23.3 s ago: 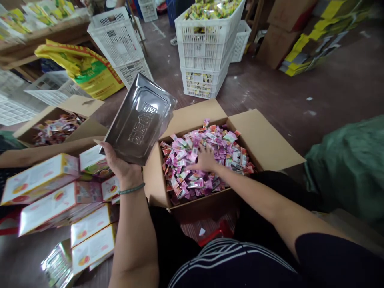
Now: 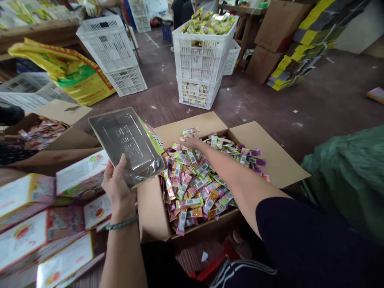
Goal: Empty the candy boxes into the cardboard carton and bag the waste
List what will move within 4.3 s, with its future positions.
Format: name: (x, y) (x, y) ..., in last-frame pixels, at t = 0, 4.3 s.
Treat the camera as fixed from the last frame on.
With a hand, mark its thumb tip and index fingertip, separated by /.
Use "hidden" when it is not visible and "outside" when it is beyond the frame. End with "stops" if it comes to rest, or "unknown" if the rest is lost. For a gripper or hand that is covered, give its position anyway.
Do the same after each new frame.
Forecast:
green and pink guava candy box: (128, 146) outside
left hand: (126, 158)/(121, 156) (221, 203)/(210, 187)
right hand: (177, 146)/(179, 142) (343, 280)/(336, 251)

